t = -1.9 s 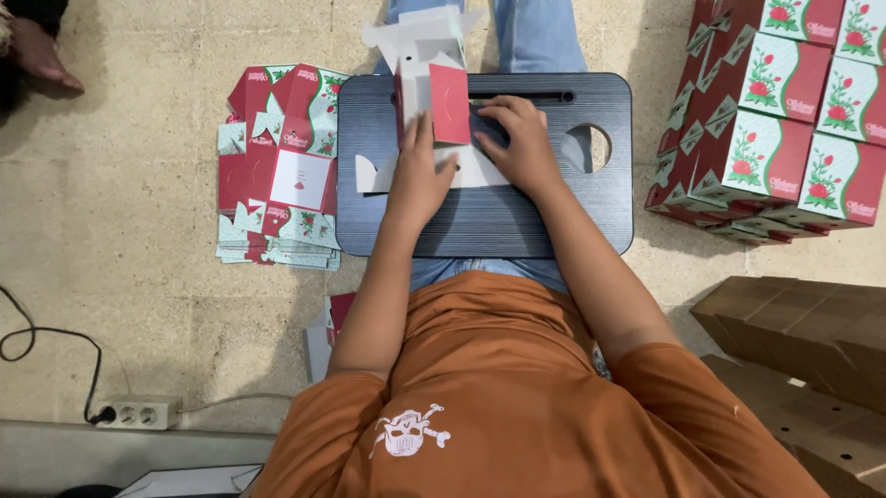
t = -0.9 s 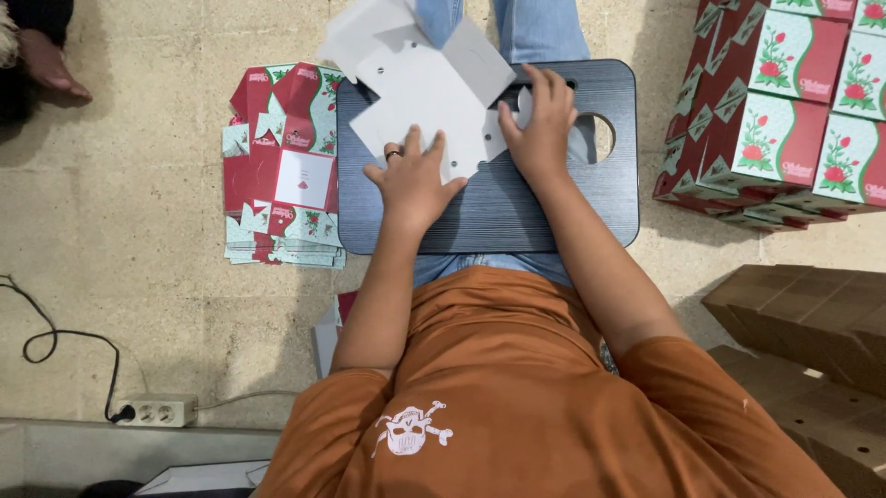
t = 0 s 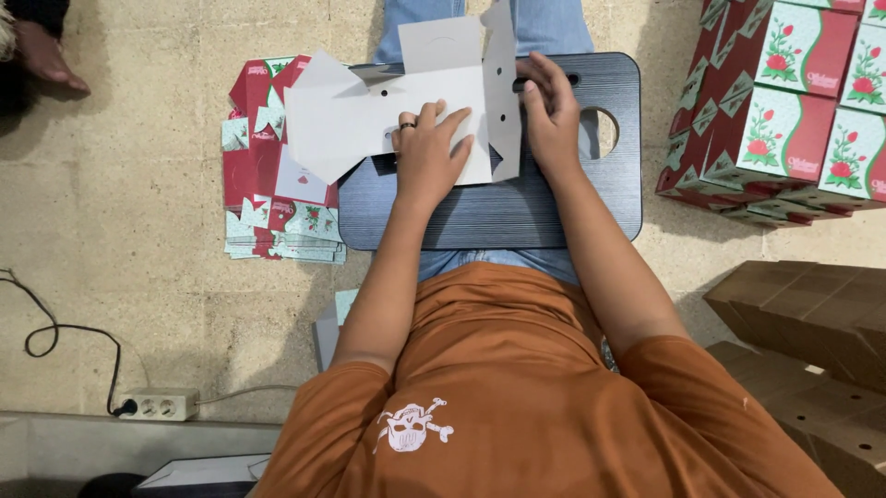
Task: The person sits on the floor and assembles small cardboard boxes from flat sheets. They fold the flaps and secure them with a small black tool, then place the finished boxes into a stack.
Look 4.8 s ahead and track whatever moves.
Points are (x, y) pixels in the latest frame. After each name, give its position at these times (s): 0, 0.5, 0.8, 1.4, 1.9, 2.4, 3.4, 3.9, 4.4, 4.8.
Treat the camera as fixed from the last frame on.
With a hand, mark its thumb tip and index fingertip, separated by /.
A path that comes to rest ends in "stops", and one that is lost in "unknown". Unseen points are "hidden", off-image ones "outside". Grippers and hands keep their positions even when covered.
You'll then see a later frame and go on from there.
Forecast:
red and mint floral cardboard box blank with white inside: (413, 111) (414, 117) (416, 122) (412, 121) (407, 116) (405, 128) (411, 129) stops
left hand: (469, 137)/(469, 112) (452, 127)/(426, 79) (472, 137)/(473, 102) (438, 165)/(456, 138) (461, 138)/(475, 111) (465, 139)/(474, 100) stops
right hand: (530, 84)/(534, 55) (478, 130)/(469, 101) (477, 141)/(466, 121) (483, 122)/(475, 98) (502, 96)/(501, 95) (481, 127)/(483, 125) (494, 108)/(497, 109) (494, 116)/(497, 116) (495, 99)/(496, 99) (496, 99)/(499, 99)

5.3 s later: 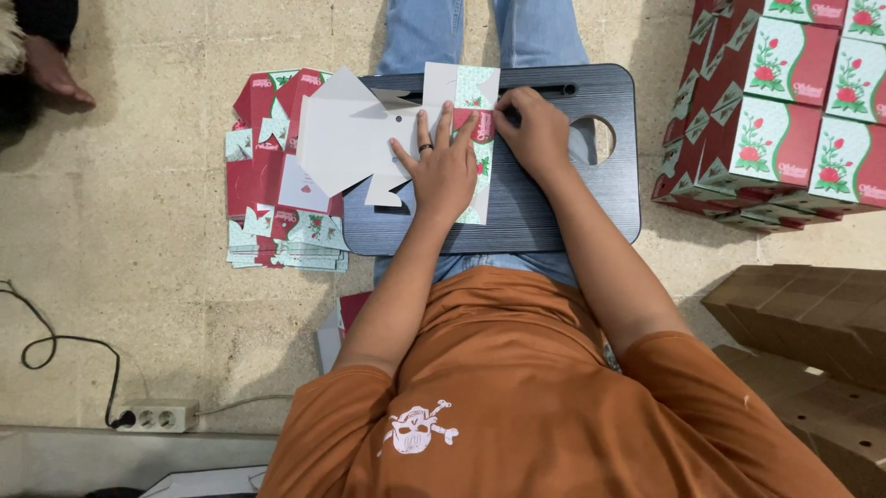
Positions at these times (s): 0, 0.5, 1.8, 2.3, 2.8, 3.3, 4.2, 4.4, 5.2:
right hand: (495, 113)/(499, 113) (495, 119)/(498, 119) (498, 115)/(499, 113) (496, 111)/(495, 108) (494, 145)/(492, 145) (488, 193)/(488, 192) (494, 112)/(496, 116) (493, 138)/(493, 141) (490, 160)/(489, 146)

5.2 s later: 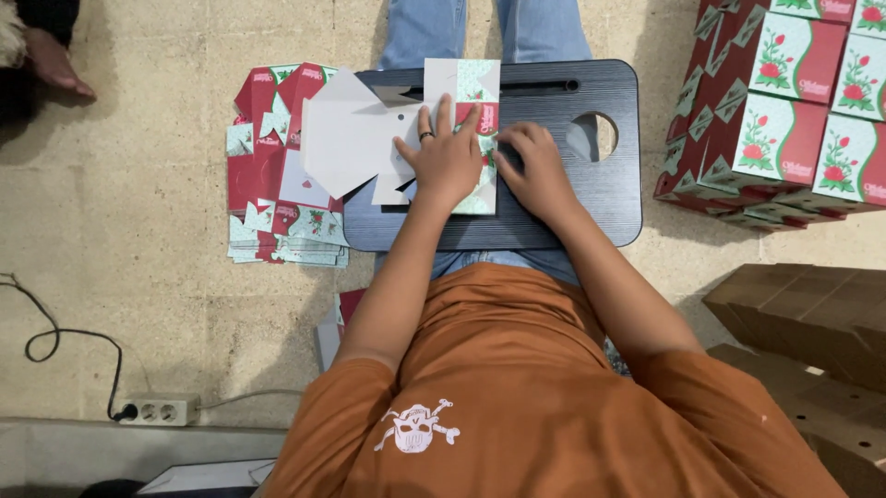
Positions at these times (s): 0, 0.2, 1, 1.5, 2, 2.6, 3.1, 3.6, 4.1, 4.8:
red and mint floral cardboard box blank with white inside: (415, 137) (413, 136) (419, 131) (421, 124) (421, 123) (418, 121) (418, 123) (417, 123) (419, 118) (411, 113)
left hand: (470, 140)/(478, 110) (455, 123)/(465, 72) (474, 136)/(455, 113) (471, 135)/(452, 105) (469, 136)/(451, 107) (467, 135)/(450, 106) (467, 136)/(450, 107) (467, 135)/(450, 106) (469, 135)/(452, 106) (435, 126)/(423, 104)
right hand: (494, 153)/(493, 139) (473, 142)/(478, 104) (525, 92)/(524, 78) (524, 97)/(525, 76) (539, 122)/(540, 66) (541, 100)/(542, 67) (530, 103)/(525, 80) (534, 103)/(530, 70) (540, 125)/(531, 75) (519, 122)/(489, 126)

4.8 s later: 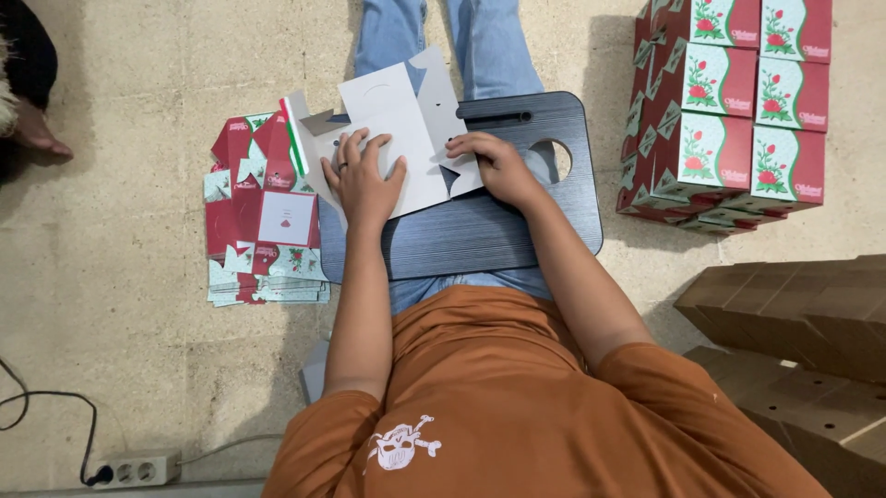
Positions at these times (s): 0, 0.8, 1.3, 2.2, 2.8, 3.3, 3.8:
red and mint floral cardboard box blank with white inside: (377, 149) (364, 154) (361, 158) (366, 169) (362, 179) (368, 185) (367, 189)
left hand: (401, 160)/(388, 141) (394, 160)/(383, 142) (397, 166)/(386, 146) (445, 157)/(454, 143) (440, 160)/(451, 139) (423, 171)/(420, 147) (433, 173)/(423, 154)
right hand: (478, 151)/(450, 156) (457, 141)/(460, 117) (459, 147)/(456, 135) (455, 163)/(454, 156) (452, 160)/(453, 151) (442, 171)/(449, 143) (450, 162)/(447, 141)

